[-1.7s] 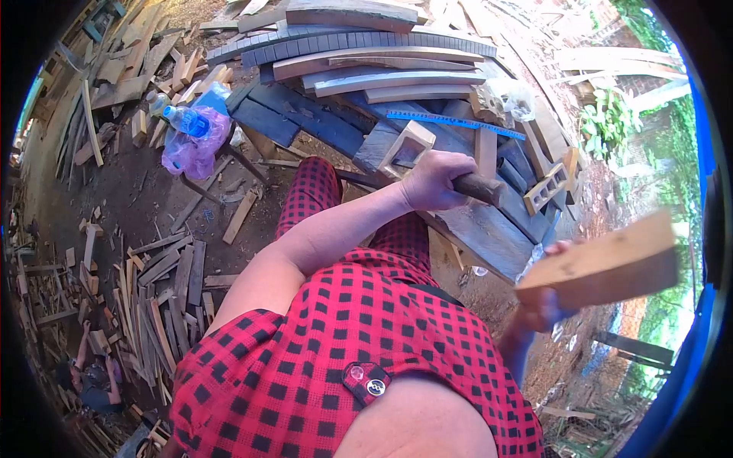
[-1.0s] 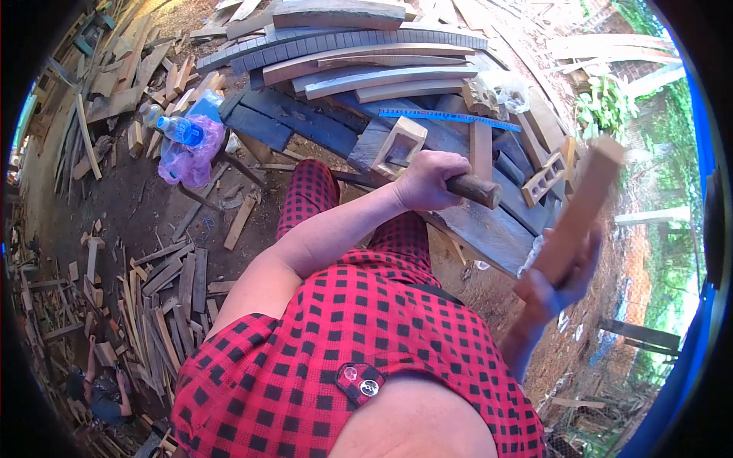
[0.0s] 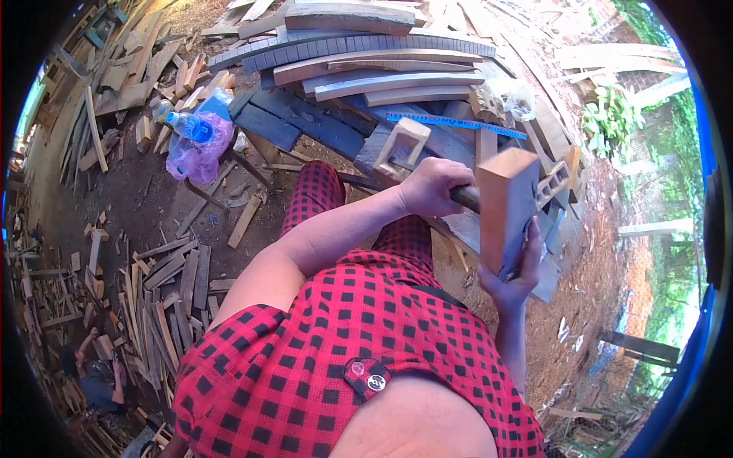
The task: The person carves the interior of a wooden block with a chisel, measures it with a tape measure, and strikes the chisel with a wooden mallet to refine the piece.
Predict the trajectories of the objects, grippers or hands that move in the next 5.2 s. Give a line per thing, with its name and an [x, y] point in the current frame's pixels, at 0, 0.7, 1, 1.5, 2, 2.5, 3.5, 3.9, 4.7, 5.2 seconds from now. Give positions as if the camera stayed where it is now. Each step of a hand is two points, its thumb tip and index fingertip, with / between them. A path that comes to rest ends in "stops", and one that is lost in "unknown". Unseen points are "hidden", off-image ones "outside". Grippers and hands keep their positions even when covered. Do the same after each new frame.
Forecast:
wooden-handled chisel: [462, 196] [401, 83] [461, 167] [463, 183] [463, 149] [463, 151] [461, 151] [460, 151] [456, 150] [452, 148]
solid wooden mallet block: [507, 212] [494, 217] [493, 217] [537, 225] [598, 239] [618, 242] [507, 173] [508, 179] [506, 179] [533, 169]
left hand: [458, 206]/[466, 187] [434, 96]/[425, 94] [470, 179]/[465, 159] [464, 194]/[468, 174] [470, 166]/[469, 149] [471, 166]/[465, 151] [467, 165]/[467, 148] [466, 165]/[467, 146] [461, 162]/[461, 145] [456, 164]/[450, 145]
right hand: [496, 268]/[550, 227] [478, 242]/[507, 223] [473, 241]/[508, 223] unknown

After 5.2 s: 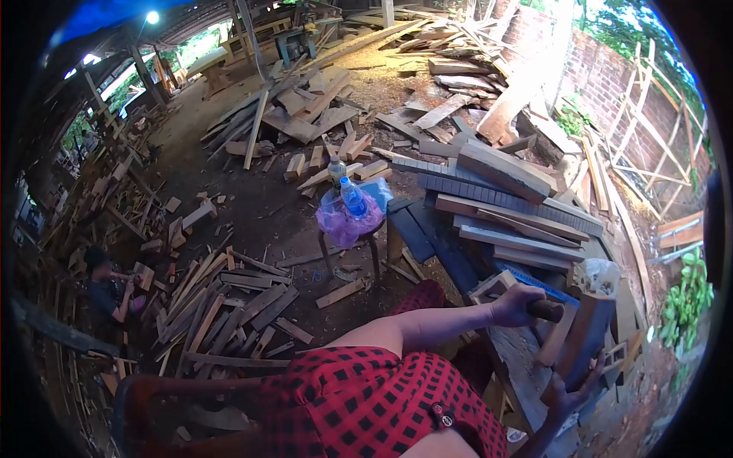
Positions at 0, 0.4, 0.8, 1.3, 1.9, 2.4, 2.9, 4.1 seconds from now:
wooden-handled chisel: [538, 308] [524, 284] [521, 262] [526, 285] [499, 215] [523, 247] [529, 266] [524, 265]
solid wooden mallet block: [588, 337] [569, 379] [568, 377] [567, 378] [566, 374] [568, 376] [568, 377] [594, 240]
left hand: [537, 321]/[539, 305] [535, 301]/[531, 291] [535, 281]/[529, 271] [529, 302]/[536, 289] [519, 226]/[515, 219] [539, 262]/[532, 260] [541, 282]/[535, 277] [536, 280]/[534, 273]
right hand: [559, 379]/[599, 354] [553, 397]/[581, 384] [550, 393]/[577, 384] [549, 386]/[577, 382] [549, 391]/[575, 384] [549, 391]/[576, 386] [551, 390]/[578, 387] [580, 299]/[607, 254]

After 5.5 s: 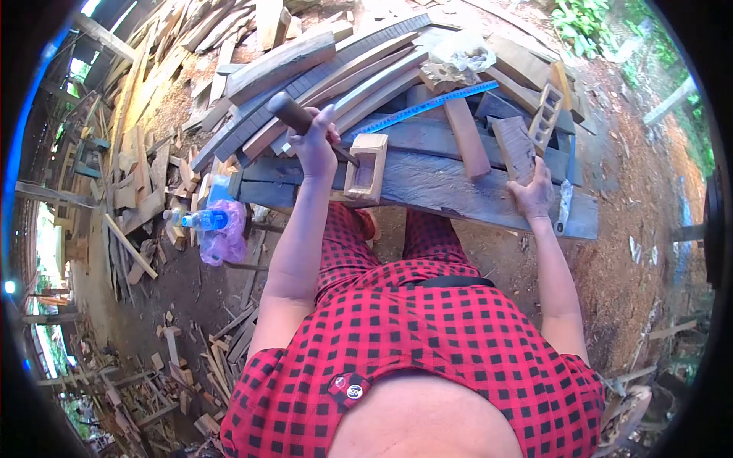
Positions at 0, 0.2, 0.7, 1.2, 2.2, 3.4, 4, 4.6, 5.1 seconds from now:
wooden-handled chisel: [301, 121] [325, 118] [341, 123] [355, 122] [346, 119] [342, 119] [312, 172] [344, 159] [329, 152]
solid wooden mallet block: [517, 150] [517, 150] [518, 151] [518, 151] [344, 70] [350, 71] [408, 157] [407, 157] [410, 149]
left hand: [334, 111]/[325, 120] [355, 115]/[344, 118] [379, 121]/[366, 129] [386, 123]/[373, 128] [372, 118]/[363, 120] [367, 121]/[357, 120] [347, 156]/[334, 155] [373, 147]/[361, 152] [361, 138]/[352, 147]
right hand: [513, 183]/[538, 156] [513, 182]/[537, 156] [513, 182]/[538, 156] [519, 179]/[540, 152] [395, 115]/[384, 49] [392, 131]/[381, 54] [415, 190]/[429, 155] [416, 189]/[429, 162] [420, 180]/[431, 142]

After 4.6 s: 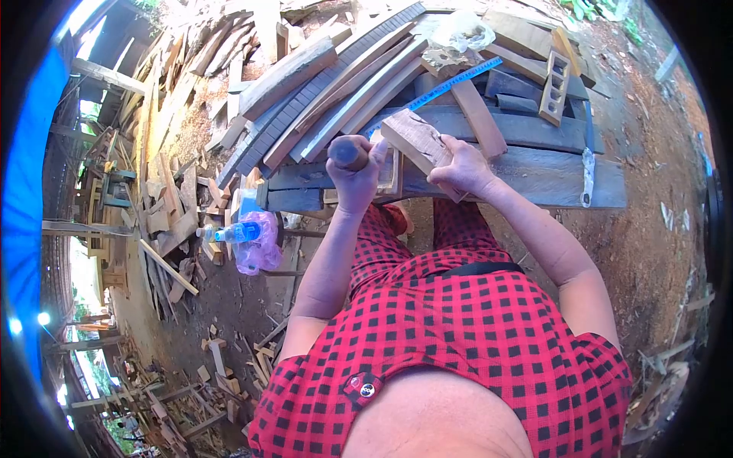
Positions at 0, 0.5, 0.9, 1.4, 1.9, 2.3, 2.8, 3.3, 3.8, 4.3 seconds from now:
wooden-handled chisel: [354, 157] [339, 152] [339, 150] [345, 151] [350, 153] [362, 161] [355, 166] [344, 154] stops
solid wooden mallet block: [420, 147] [422, 138] [361, 112] [344, 124] [444, 98] [536, 137] [532, 143] stops
left hand: [380, 141]/[370, 147] [368, 134]/[361, 144] [368, 134]/[358, 141] [361, 143]/[349, 135] [378, 137]/[370, 150] [387, 148]/[375, 157] [384, 150]/[370, 156] [373, 142]/[362, 144] stops
right hand: [433, 177]/[443, 148] [435, 167]/[442, 128] [416, 145]/[404, 76] [403, 158]/[357, 83] [471, 151]/[467, 77] [543, 200]/[558, 161] unknown

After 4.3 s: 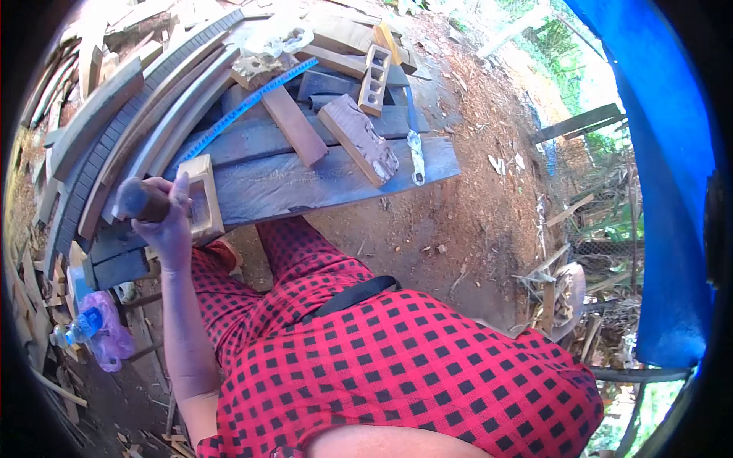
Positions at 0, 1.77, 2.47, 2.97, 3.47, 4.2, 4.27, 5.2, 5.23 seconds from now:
wooden-handled chisel: [153, 205] [198, 271] [257, 220] [314, 197] [316, 205] [314, 201] [314, 201] [332, 205] [331, 204]
hollowed wooden block: [202, 200] [202, 200] [194, 203] [197, 217] [197, 216] [213, 206] [215, 205] stops
left hand: [182, 179]/[172, 189] [174, 331]/[164, 276] [220, 227]/[175, 215] [210, 248]/[182, 227] [199, 238]/[192, 223] [218, 237]/[189, 213] [222, 239]/[198, 212] [225, 237]/[212, 208] [225, 237]/[212, 208]

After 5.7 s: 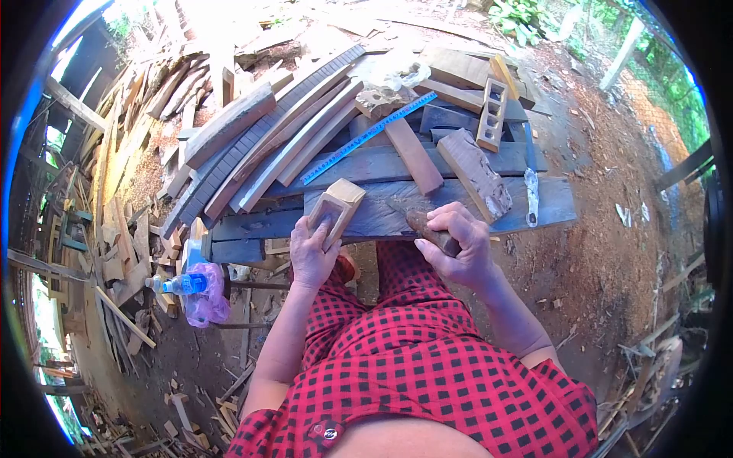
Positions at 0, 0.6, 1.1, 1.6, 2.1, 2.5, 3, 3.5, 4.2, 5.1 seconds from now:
wooden-handled chisel: [421, 224] [421, 221] [436, 196] [442, 94] [435, 108] [434, 107] [425, 111] stops
hollowed wooden block: [333, 213] [334, 212] [333, 212] [333, 212] [332, 214] [331, 214] [331, 213] [332, 213] [328, 214] [232, 245]
right hand: [421, 242]/[435, 227] [421, 240]/[435, 226] [451, 202]/[465, 190] [446, 106]/[454, 98] [430, 136]/[431, 118] [429, 141]/[429, 116] [428, 146]/[423, 119] [429, 147]/[422, 119] [428, 149]/[422, 122] [415, 146]/[427, 121]

